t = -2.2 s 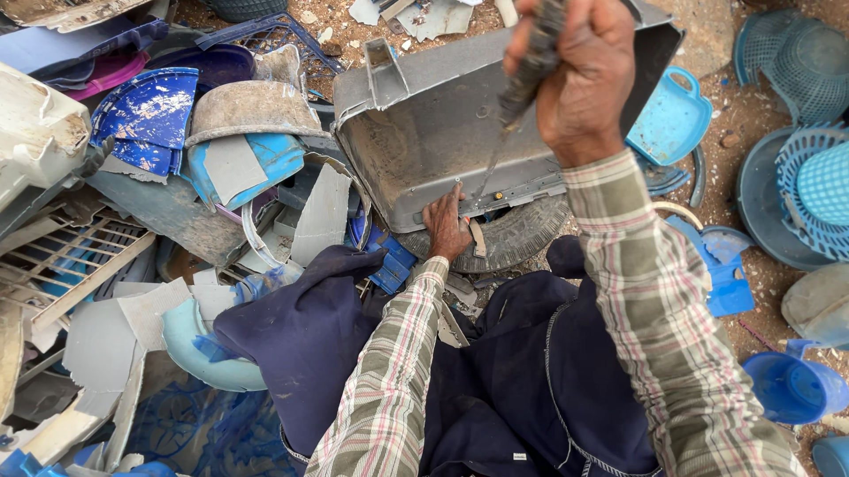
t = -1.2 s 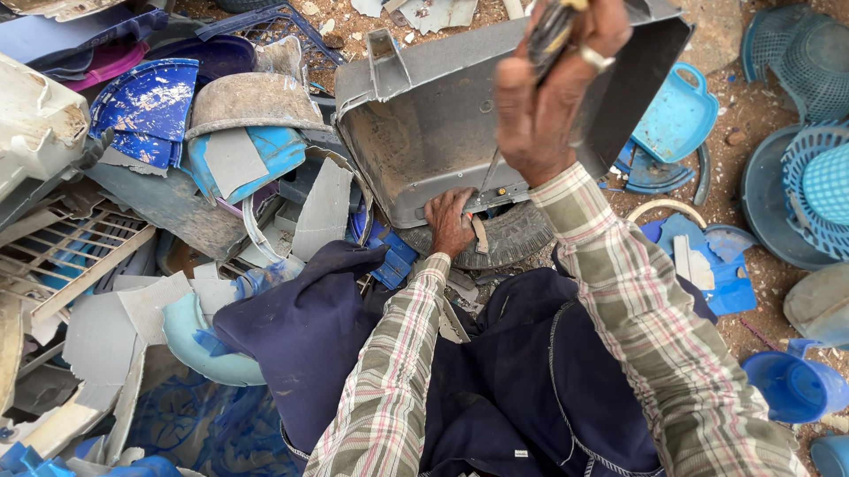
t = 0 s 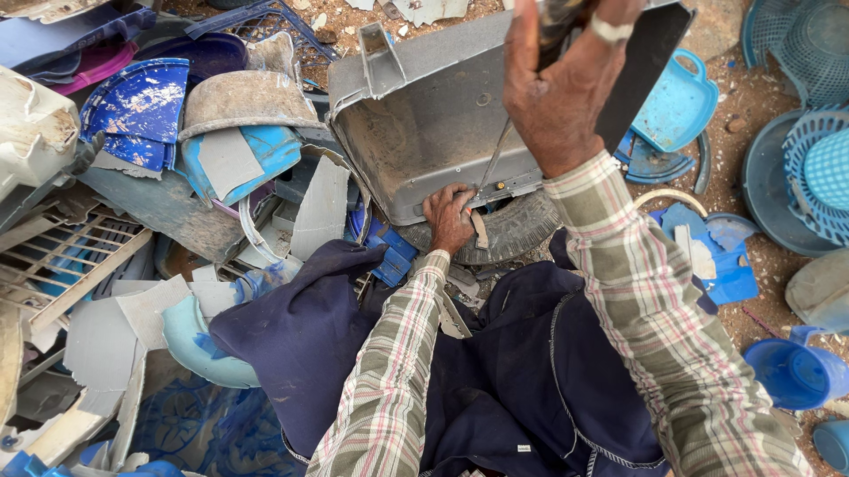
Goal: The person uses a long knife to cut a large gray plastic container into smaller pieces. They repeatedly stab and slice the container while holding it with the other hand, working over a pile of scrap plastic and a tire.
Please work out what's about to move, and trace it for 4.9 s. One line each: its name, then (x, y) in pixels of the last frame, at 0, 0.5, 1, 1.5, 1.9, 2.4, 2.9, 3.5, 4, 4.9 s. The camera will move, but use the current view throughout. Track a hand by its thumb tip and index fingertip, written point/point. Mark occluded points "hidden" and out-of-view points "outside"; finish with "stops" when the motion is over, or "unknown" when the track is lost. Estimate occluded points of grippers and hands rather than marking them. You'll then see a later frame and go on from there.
long knife with wrapped handle: (528, 86) (495, 115) (506, 109) (530, 103) (532, 100) (552, 103) (523, 111) (514, 106) (492, 107) (534, 103)
left hand: (470, 214)/(475, 192) (465, 213)/(461, 181) (466, 212)/(465, 178) (467, 211)/(469, 178) (466, 212)/(469, 179) (464, 215)/(466, 181) (463, 215)/(459, 173) (465, 214)/(462, 174) (465, 213)/(460, 173) (471, 213)/(473, 188)
right hand: (518, 8)/outside (502, 84)/(505, 29) (542, 44)/outside (518, 37)/outside outside (595, 26)/outside (579, 52)/(550, 18) (586, 25)/(534, 7) (516, 56)/(498, 28) (560, 52)/(579, 11)

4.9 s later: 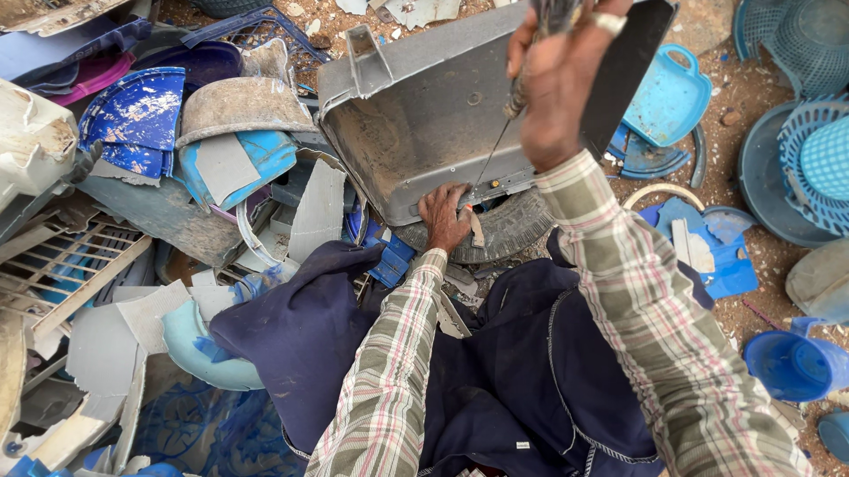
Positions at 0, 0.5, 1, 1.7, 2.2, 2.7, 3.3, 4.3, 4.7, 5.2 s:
large gray plastic container: (478, 113) (478, 112) (475, 112) (466, 115) (471, 116) (472, 120) (468, 124) (461, 135) (458, 133) (445, 142)
long knife with wrapped handle: (517, 95) (520, 92) (508, 103) (501, 98) (513, 99) (508, 50) (473, 77) (462, 88) (462, 87) (461, 99)
right hand: (540, 43)/(558, 1) (578, 16)/(552, 12) (531, 33)/(532, 9) (549, 27)/(525, 28) (572, 23)/(545, 12) (484, 70)/(512, 33) (453, 93)/(482, 58) (444, 104)/(476, 68) (443, 105)/(476, 68) (442, 115)/(465, 87)

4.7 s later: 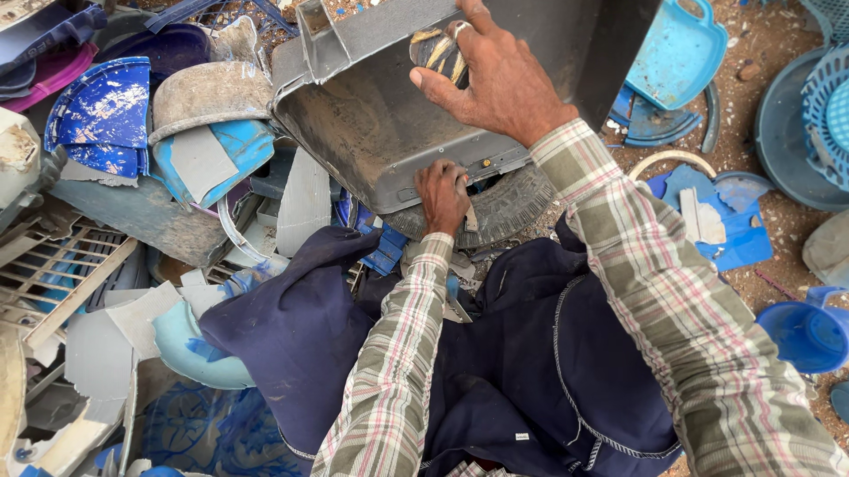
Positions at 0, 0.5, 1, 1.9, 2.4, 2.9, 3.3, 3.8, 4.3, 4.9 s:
large gray plastic container: (444, 106) (431, 117) (431, 121) (437, 117) (468, 74) stops
left hand: (462, 179)/(463, 174) (456, 180)/(446, 165) (463, 177)/(457, 172) (457, 179)/(460, 174) (463, 177)/(453, 158) (464, 174)/(455, 161) (462, 166)/(455, 161) (461, 162)/(457, 155) (449, 171)/(459, 169) (464, 164)/(455, 163)
right hand: (420, 79)/(456, 33) (420, 90)/(445, 55) unknown

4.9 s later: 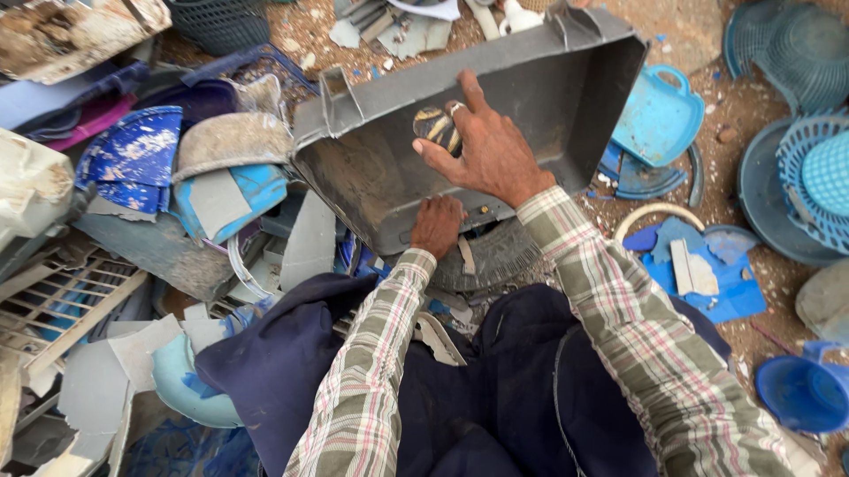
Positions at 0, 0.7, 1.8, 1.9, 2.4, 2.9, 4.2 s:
large gray plastic container: (467, 133) (457, 138) (438, 126) (428, 150) (425, 144) (432, 137) (433, 149)
long knife with wrapped handle: (436, 130) (436, 135) (540, 238) (555, 253) (508, 186) (524, 158) (554, 176)
left hand: (462, 213)/(454, 211) (443, 246)/(434, 208) (384, 212)/(383, 189) (391, 216)/(391, 194) (423, 214)/(424, 206) (424, 213)/(428, 200) (430, 233)/(421, 210)

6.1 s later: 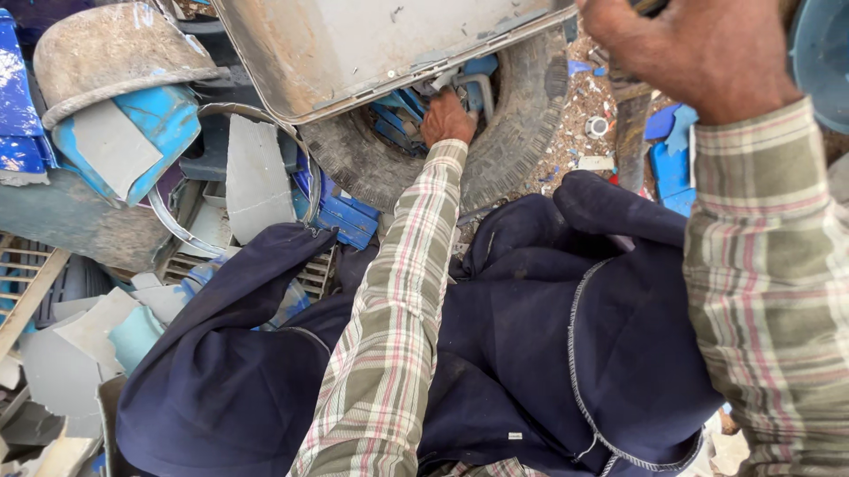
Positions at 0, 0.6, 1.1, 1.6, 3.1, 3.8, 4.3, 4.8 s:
large gray plastic container: (385, 37) (382, 18) outside (412, 37) outside outside outside (232, 3)
long knife with wrapped handle: (633, 106) (584, 107) (527, 117) (527, 117) (527, 117) (527, 117) (548, 131) (773, 303)
bunch of metal latch pieces: hidden (408, 163) (415, 234) (533, 212) hidden hidden hidden hidden
left hand: (476, 113)/(453, 101) (406, 142)/(421, 126) (338, 213)/(408, 171) (503, 196)/(550, 162) (235, 6)/outside outside (160, 24)/outside (254, 125)/(186, 116)
right hand: (619, 3)/(637, 8) (509, 48)/(570, 18) (491, 29)/outside (526, 291)/(570, 202) (829, 177)/(799, 163) (454, 139)/(433, 167) (508, 133)/(492, 138) (812, 235)/(781, 236)

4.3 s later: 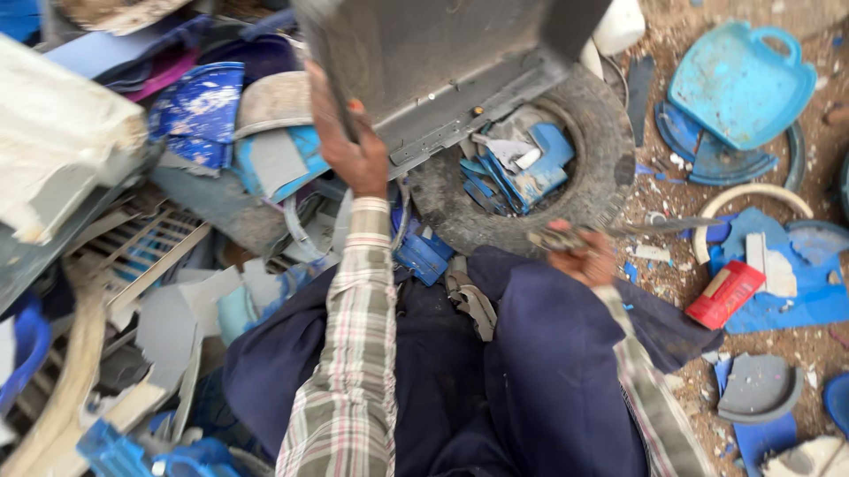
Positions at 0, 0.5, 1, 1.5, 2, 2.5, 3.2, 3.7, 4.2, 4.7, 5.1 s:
large gray plastic container: (451, 56) (413, 102) (401, 108) (400, 110) (409, 109) (414, 115) (416, 121) (405, 117) (392, 108) (394, 107) (396, 95)
long knife with wrapped handle: (624, 231) outside (546, 250) (532, 275) (518, 252) (514, 256) (520, 266) (540, 244) (537, 218) (549, 236) (592, 225)
left hand: (357, 108)/(324, 79) (381, 185)/(337, 171) (383, 181)/(334, 167) (381, 185)/(338, 174) (381, 188)/(338, 173) (380, 189)/(335, 175) (395, 199)/(340, 180) (375, 184)/(332, 167) (365, 174)/(314, 152) (360, 176)/(294, 169) (369, 175)/(336, 150)
right hand: (583, 229)/(567, 231) outside (547, 335)/(561, 325) (558, 345)/(565, 327) (542, 328)/(549, 345) (544, 322)/(551, 314) (550, 346)/(564, 349) (562, 340)/(559, 351) (552, 346)/(568, 331) stops

